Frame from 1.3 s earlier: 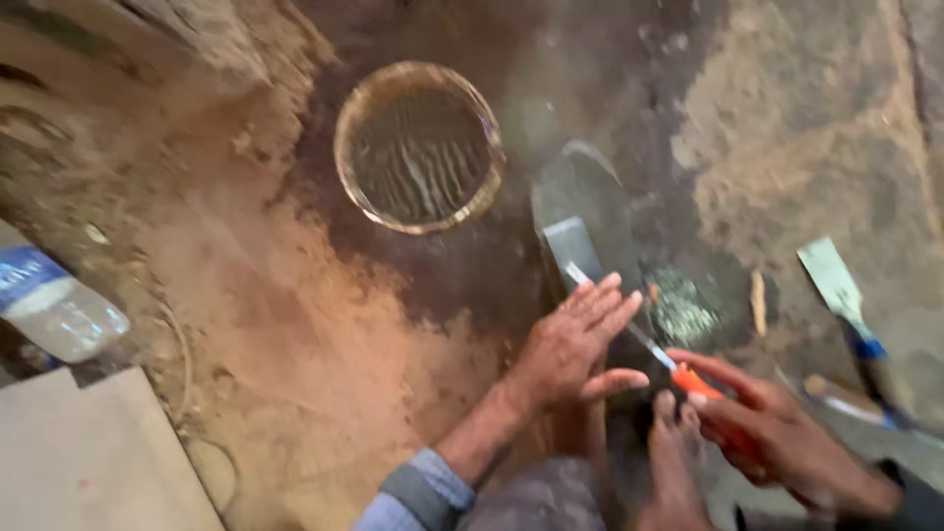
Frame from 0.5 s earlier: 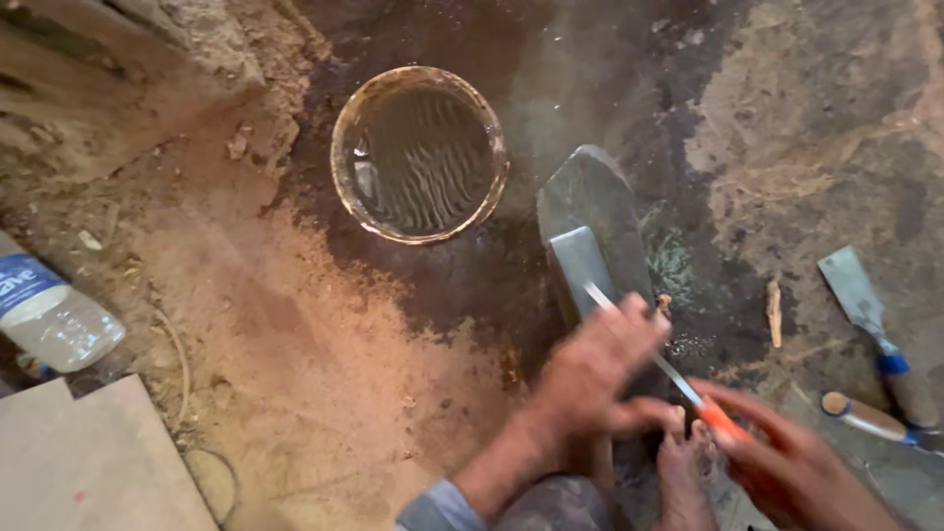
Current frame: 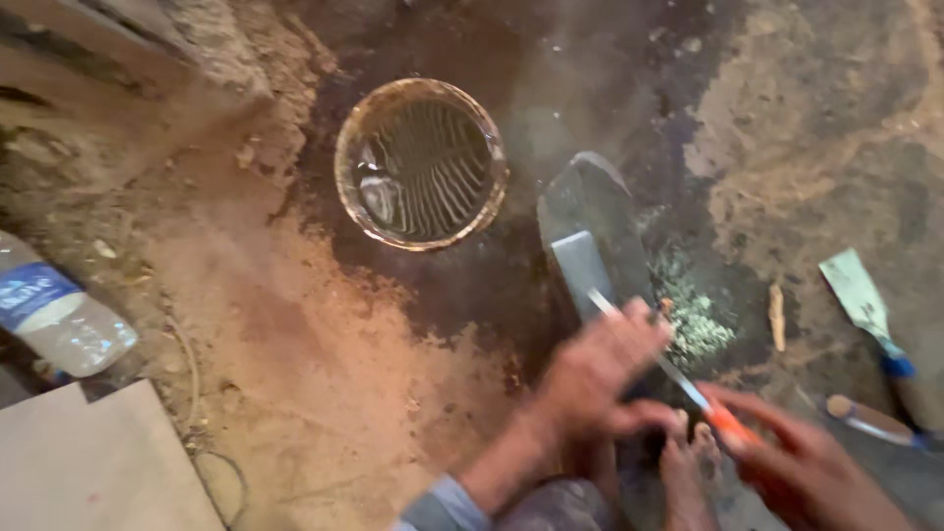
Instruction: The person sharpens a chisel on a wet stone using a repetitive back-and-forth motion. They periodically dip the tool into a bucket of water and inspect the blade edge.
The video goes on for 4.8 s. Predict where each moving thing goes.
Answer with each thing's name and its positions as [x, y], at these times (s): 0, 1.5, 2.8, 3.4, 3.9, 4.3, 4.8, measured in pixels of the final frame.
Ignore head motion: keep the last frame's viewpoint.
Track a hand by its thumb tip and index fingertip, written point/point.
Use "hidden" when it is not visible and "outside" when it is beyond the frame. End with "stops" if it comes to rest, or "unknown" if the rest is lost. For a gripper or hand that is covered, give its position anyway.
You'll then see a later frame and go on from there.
orange-handled chisel: [684, 385] [731, 369] [719, 349] [567, 281] [684, 375] outside hidden
left hand: [672, 425]/[659, 330] [704, 423]/[681, 312] [678, 345]/[666, 258] [413, 96]/[446, 125] [553, 201]/[526, 150] unknown
right hand: [724, 433]/[704, 401] [771, 403]/[749, 377] [763, 378]/[731, 345] [637, 367]/[596, 304] [734, 516]/[688, 357] outside outside

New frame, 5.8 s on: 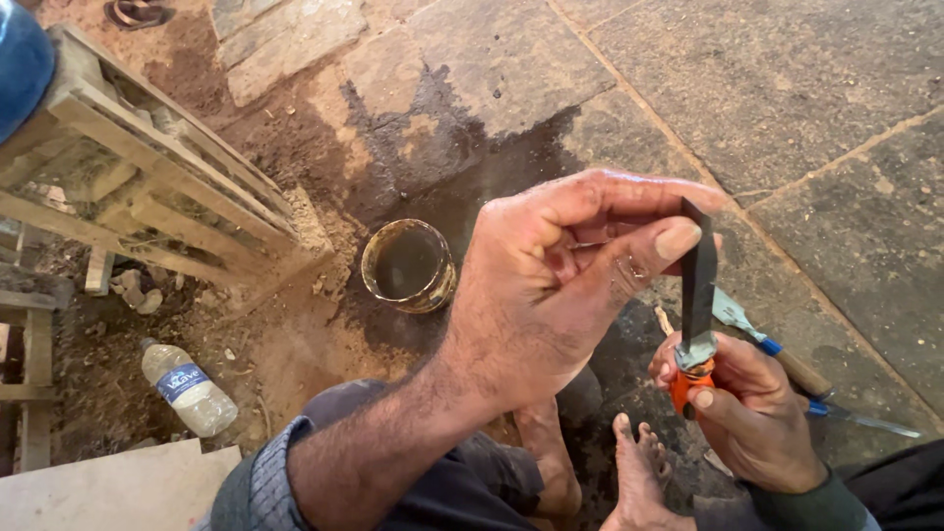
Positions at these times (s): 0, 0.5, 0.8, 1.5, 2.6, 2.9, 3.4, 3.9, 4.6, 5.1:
orange-handled chisel: [696, 319] [680, 314] [680, 314] [639, 322] [599, 410] [596, 398] [582, 366] [572, 350] [610, 415] [602, 405]
left hand: [658, 254]/[682, 218] [661, 247]/[671, 215] [661, 247]/[675, 216] [599, 203]/[599, 197] [617, 386]/[627, 338] [617, 379]/[631, 342] [596, 338]/[607, 305] [588, 314]/[584, 318] [616, 367]/[611, 363] [614, 361]/[608, 358]
right hand: [700, 394]/[685, 346] [678, 394]/[670, 354] [674, 392]/[671, 343] [667, 396]/[641, 344] [631, 465]/[630, 440] [623, 443]/[622, 420] [620, 423]/[619, 400] [602, 393]/[598, 371] [638, 460]/[638, 426] [632, 448]/[627, 412]

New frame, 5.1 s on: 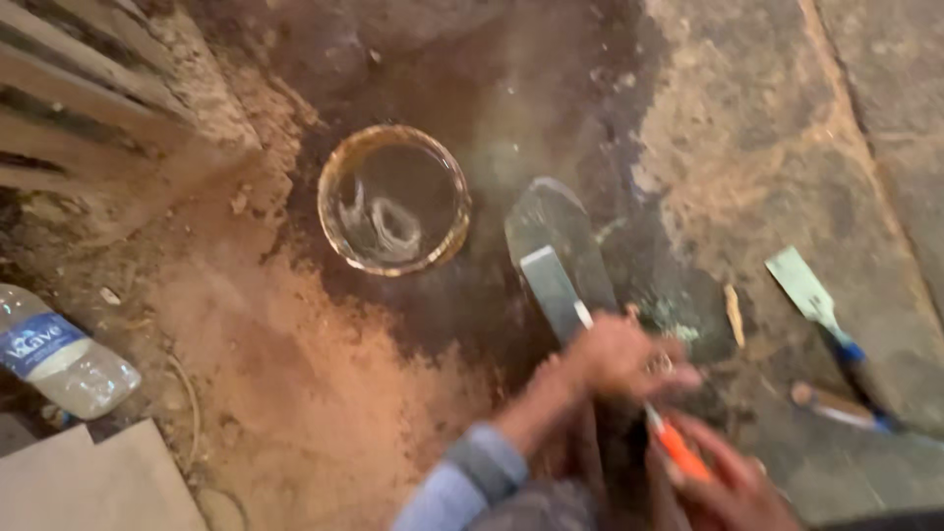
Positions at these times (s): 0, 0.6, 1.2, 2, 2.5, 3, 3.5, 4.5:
orange-handled chisel: [647, 407] [645, 420] [631, 399] [612, 338] [621, 340] [630, 353] [633, 361] [650, 410]
left hand: [691, 376]/[670, 356] [680, 386]/[658, 367] [670, 362]/[645, 355] [658, 309]/[628, 308] [659, 309]/[636, 300] [667, 323]/[633, 316] [669, 330]/[645, 317] [686, 380]/[654, 366]
right hand: [673, 455]/[667, 406] [655, 457]/[647, 408] unknown

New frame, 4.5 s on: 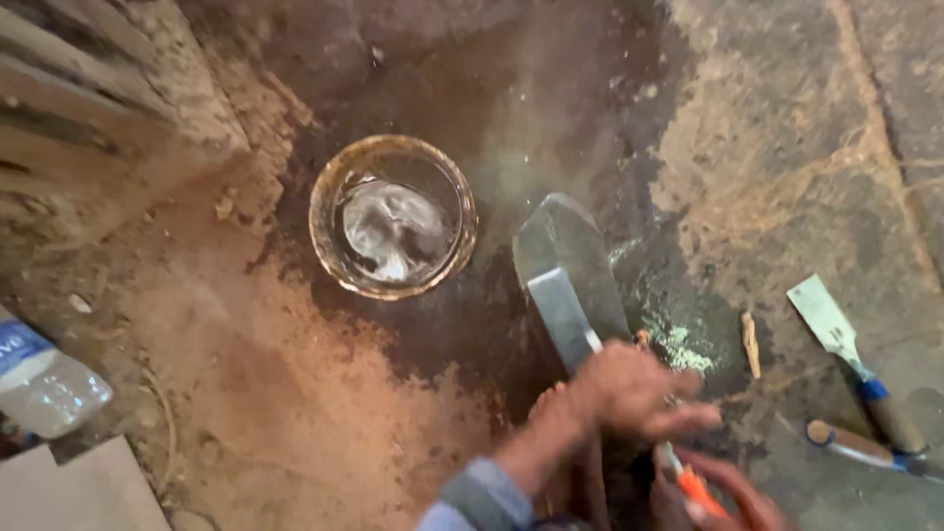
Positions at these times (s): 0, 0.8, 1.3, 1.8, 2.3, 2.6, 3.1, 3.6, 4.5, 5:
orange-handled chisel: [662, 442] [645, 385] [649, 399] [656, 404] [646, 391] [657, 434] [637, 365] [665, 426] [645, 409] [633, 379]
small rectangular grey whetstone: [563, 317] [563, 317] [563, 317] [563, 317] [563, 317] [563, 317] [546, 258] [574, 320] [571, 313] [571, 313]
left hand: [704, 415]/[668, 396] [686, 359]/[676, 339] [682, 359]/[659, 348] [691, 362]/[681, 337] [688, 364]/[686, 324] [699, 377]/[699, 339] [677, 303]/[673, 271] [575, 280]/[547, 236] [705, 387]/[713, 315] [699, 356]/[714, 280]
right hand: [683, 490]/[677, 449] [682, 451]/[668, 414] [680, 454]/[667, 417] [684, 454]/[667, 422] [674, 447]/[660, 418] [677, 469]/[663, 422] [657, 407]/[642, 377] [702, 489]/[683, 442] [672, 465]/[659, 432] [661, 441]/[649, 407]

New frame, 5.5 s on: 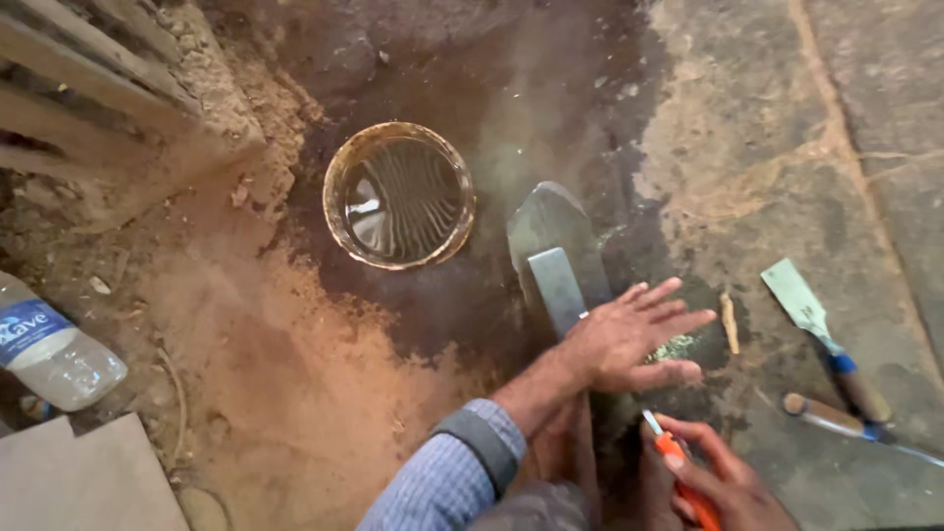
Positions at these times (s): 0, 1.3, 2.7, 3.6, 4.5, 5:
orange-handled chisel: [647, 414] [669, 332] outside outside outside outside
left hand: [690, 374]/[705, 306] [585, 215]/[584, 201] unknown
right hand: [673, 465]/[660, 438] [679, 373]/[667, 338] outside/[886, 479] outside outside outside

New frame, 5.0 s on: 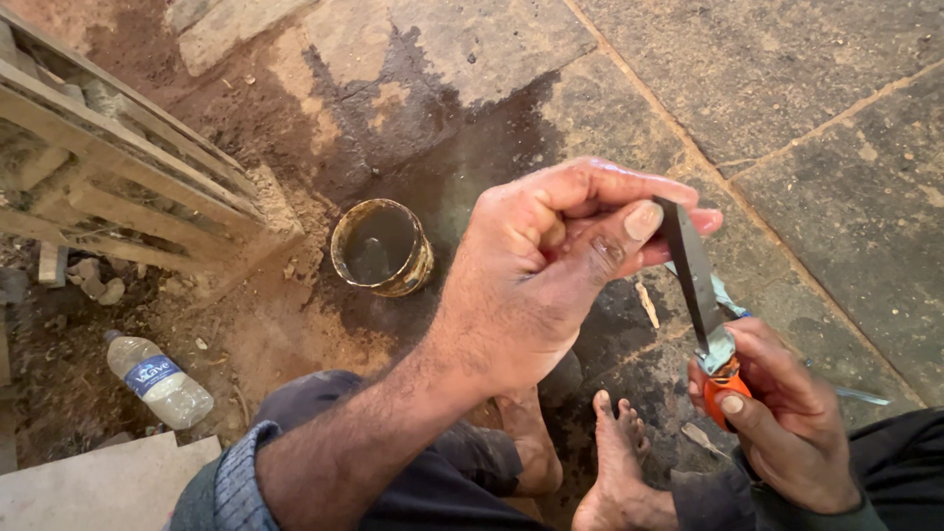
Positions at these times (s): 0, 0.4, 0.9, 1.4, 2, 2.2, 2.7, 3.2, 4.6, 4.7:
orange-handled chisel: [708, 319] [711, 312] [704, 318] [625, 339] [596, 397] [596, 395] [577, 356] [573, 346] [600, 401] [586, 363]
left hand: [634, 221]/[674, 197] [647, 246]/[664, 209] [653, 279]/[664, 244] [524, 200]/[511, 177] [614, 365]/[627, 331] [620, 371]/[631, 332] [600, 330]/[606, 300] [591, 312]/[572, 322] [603, 354]/[595, 361] [589, 331]/[581, 337]
right hand: [727, 403]/[730, 335] [698, 385]/[724, 321] [683, 381]/[711, 322] [651, 408]/[641, 344] [621, 414]/[614, 407] [630, 448]/[620, 410] [609, 414]/[608, 385] [610, 404]/[609, 376] [621, 448]/[613, 400] [618, 418]/[608, 382]

